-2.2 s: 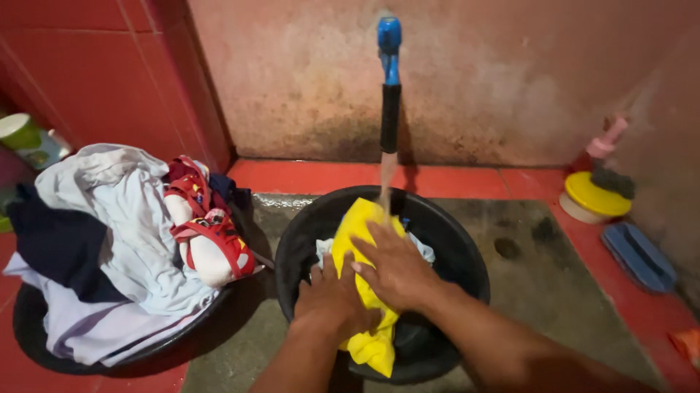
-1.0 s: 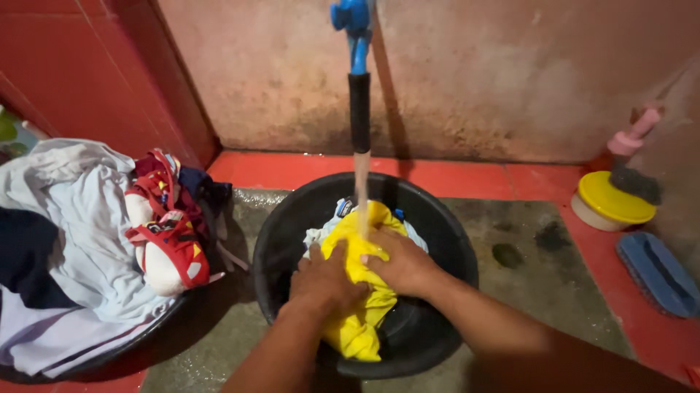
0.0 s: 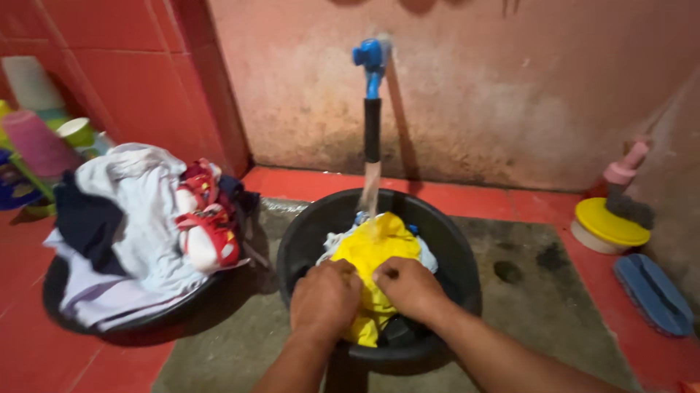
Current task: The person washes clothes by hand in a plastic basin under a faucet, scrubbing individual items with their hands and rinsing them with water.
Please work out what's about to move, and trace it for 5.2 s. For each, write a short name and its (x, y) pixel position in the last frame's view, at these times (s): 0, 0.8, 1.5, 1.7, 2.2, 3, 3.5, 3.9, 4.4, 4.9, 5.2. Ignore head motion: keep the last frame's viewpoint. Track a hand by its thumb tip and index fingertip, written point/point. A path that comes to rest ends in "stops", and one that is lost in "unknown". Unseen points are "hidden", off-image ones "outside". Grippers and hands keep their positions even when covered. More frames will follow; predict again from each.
yellow garment: (372, 267) (382, 265) (382, 265) (382, 265) (374, 269) (362, 275) (362, 275) (362, 275) (359, 262) (366, 263) (378, 259)
left hand: (355, 274)/(348, 271) (363, 186)/(383, 186) (365, 193)/(375, 206) (351, 236)/(343, 230) (340, 231)/(341, 250) (348, 50)/(365, 89) (372, 46)/(366, 95) (375, 127)/(350, 136) (369, 321)/(355, 262) (372, 306)/(361, 260) (373, 296)/(368, 259)
right hand: (377, 274)/(382, 274) (364, 177)/(356, 185) (371, 195)/(368, 206) (368, 232)/(379, 218) (390, 204)/(382, 218) (395, 151)/(370, 164) (393, 149)/(367, 159) (398, 189)/(384, 201) (385, 286)/(388, 279) (387, 302)/(390, 282) (391, 316)/(399, 268)

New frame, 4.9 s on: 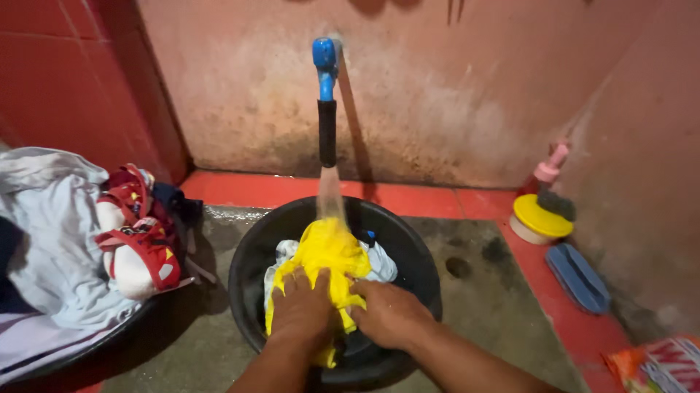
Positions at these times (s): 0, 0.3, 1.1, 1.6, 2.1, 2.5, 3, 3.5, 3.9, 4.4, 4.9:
yellow garment: (328, 273) (340, 268) (346, 293) (340, 278) (326, 248) (336, 264) (327, 267) (323, 237) (326, 223) (328, 202) (321, 207)
red and white patterned cloth: hidden hidden hidden (352, 317) (351, 266) (363, 313) (340, 311) (353, 276) stops
grayish white cloth: (279, 267) (279, 267) (279, 267) (279, 267) (316, 324) (279, 304) (271, 309) (310, 314) (318, 292) stops
left hand: (334, 317)/(322, 269) (335, 306)/(329, 266) (341, 267)/(327, 263) (336, 258)/(312, 238) (302, 227)/(306, 248) (346, 259)/(332, 241) (317, 245)/(295, 248) (304, 216)/(294, 227) (309, 203)/(313, 195) (349, 231)/(339, 200) (305, 208)/(300, 188)
right hand: (351, 312)/(353, 290) (355, 327)/(361, 275) (357, 297)/(349, 282) (338, 253)/(350, 229) (358, 220)/(338, 235) (353, 272)/(354, 240) (348, 277)/(357, 261) (361, 209)/(368, 210) (338, 245)/(330, 234) (331, 196)/(317, 181) (360, 203)/(333, 220)

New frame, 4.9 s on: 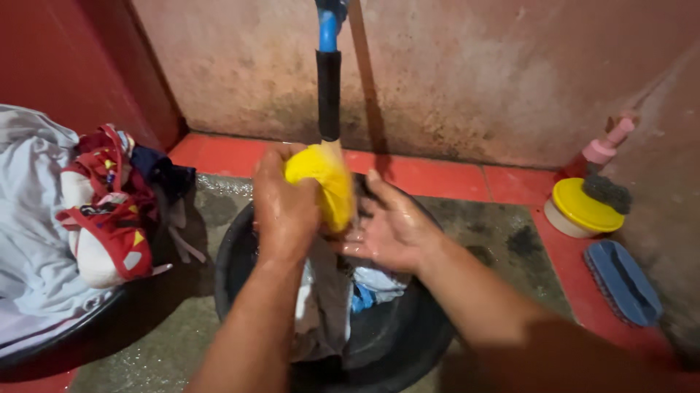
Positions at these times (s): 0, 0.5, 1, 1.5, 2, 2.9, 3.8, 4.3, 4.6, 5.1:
yellow garment: (325, 183) (333, 204) (347, 202) (322, 215) (312, 187) (305, 229) (338, 192) (333, 173) (341, 186) (347, 201)
red and white patterned cloth: (357, 281) (357, 281) (357, 281) (375, 276) (382, 259) (383, 228) (398, 264) stops
grayish white cloth: (317, 311) (317, 311) (317, 311) (300, 306) (294, 294) (281, 306) (280, 276) stops
left hand: (306, 183)/(301, 158) (309, 185)/(328, 202) (344, 210)/(316, 200) (286, 159)/(287, 177) (270, 144)/(290, 156) (335, 247)/(328, 231) (339, 226)/(314, 187) (323, 160)/(319, 155) (325, 193)/(332, 184) (373, 203)/(376, 227)
right hand: (373, 180)/(340, 197) (326, 193)/(344, 176) (375, 143)/(347, 165) (360, 266)/(384, 269) (343, 203)/(332, 204) (408, 182)/(399, 193) (341, 178)/(331, 165) (381, 168)/(346, 188) (343, 149)/(331, 152) (332, 169)/(323, 172)

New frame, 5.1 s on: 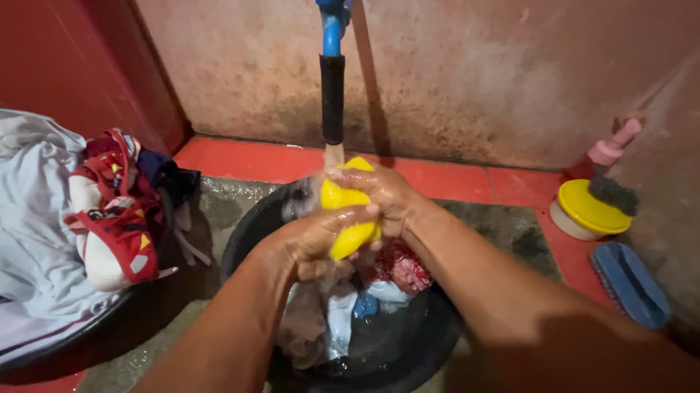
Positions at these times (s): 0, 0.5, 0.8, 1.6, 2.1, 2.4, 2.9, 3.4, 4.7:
yellow garment: (348, 205) (362, 212) (395, 220) (416, 152) (407, 153) stops
red and white patterned cloth: (400, 266) (400, 266) (400, 266) (400, 266) (400, 266) (382, 271) (365, 257) (358, 290) (320, 230)
light blue garment with dark blue trim: (359, 303) (359, 303) (359, 303) (359, 303) (359, 303) (359, 303) (334, 264) (323, 224) (376, 292)
grayish white cloth: (303, 323) (303, 323) (303, 323) (303, 323) (303, 323) (303, 323) (302, 310) (275, 274) (280, 278)
left hand: (374, 206)/(377, 231) (393, 270)/(373, 261) (408, 278)/(389, 258) (387, 141)/(402, 140) (383, 169)/(381, 174) (362, 253)/(360, 252) (299, 215)/(287, 219) (340, 263)/(329, 255) (261, 183)/(277, 177)
right hand: (332, 174)/(324, 176) (359, 169)/(356, 195) (402, 171)/(389, 194) (438, 150)/(420, 152) (423, 186)/(417, 180) (368, 262)/(370, 267) (382, 215)/(394, 179) (370, 268)/(378, 244) (347, 228)/(351, 235)

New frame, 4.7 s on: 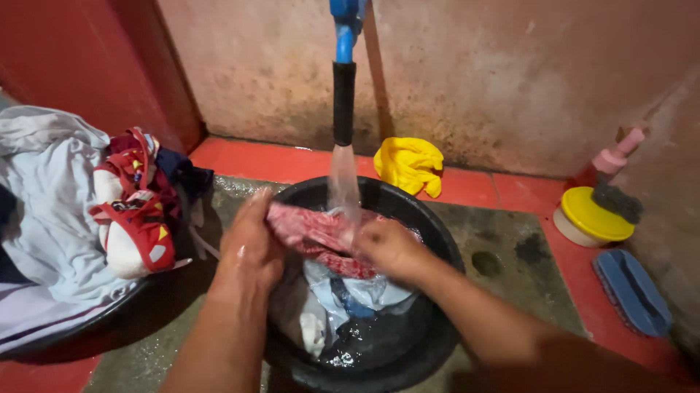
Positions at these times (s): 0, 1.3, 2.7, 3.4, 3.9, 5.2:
red and white patterned cloth: (323, 237) (373, 197) (422, 196) (460, 175) stops
light blue garment with dark blue trim: (355, 291) (355, 291) (355, 291) (355, 291) (367, 286) (355, 260)
left hand: (266, 191)/(281, 185) (355, 201)/(368, 185) (435, 204)/(430, 200) (406, 204)/(409, 195) (354, 276)/(335, 258) (349, 236)/(338, 222)
right hand: (348, 235)/(352, 242) (404, 145)/(377, 169) (441, 168)/(413, 174) (439, 191)/(436, 186) (365, 303)/(362, 255) (344, 291)/(352, 218)

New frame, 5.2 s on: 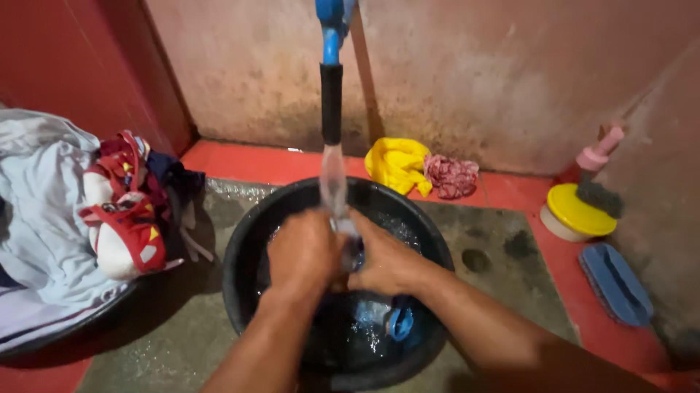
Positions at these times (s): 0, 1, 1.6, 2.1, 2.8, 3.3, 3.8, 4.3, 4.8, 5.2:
light blue garment with dark blue trim: (350, 251) (358, 270) (349, 223) (327, 229) (353, 246) (376, 251) (395, 267) (447, 178) (434, 157) (437, 167)
left hand: (345, 236)/(335, 222) (348, 233)/(337, 230) (302, 214)/(334, 234) (278, 192)/(311, 193) (307, 213)/(355, 213) (378, 221)/(357, 221) (404, 235)/(380, 228) (408, 162)/(415, 162) (417, 155)/(424, 156) (414, 160)/(402, 157)
right hand: (340, 289)/(349, 219) (343, 307)/(334, 240) (357, 191)/(336, 181) (403, 212)/(368, 215) (347, 223)/(342, 204) (369, 222)/(345, 237) (377, 232)/(354, 252) (490, 144)/(455, 147) (447, 171)/(457, 161) (462, 182)/(465, 172)

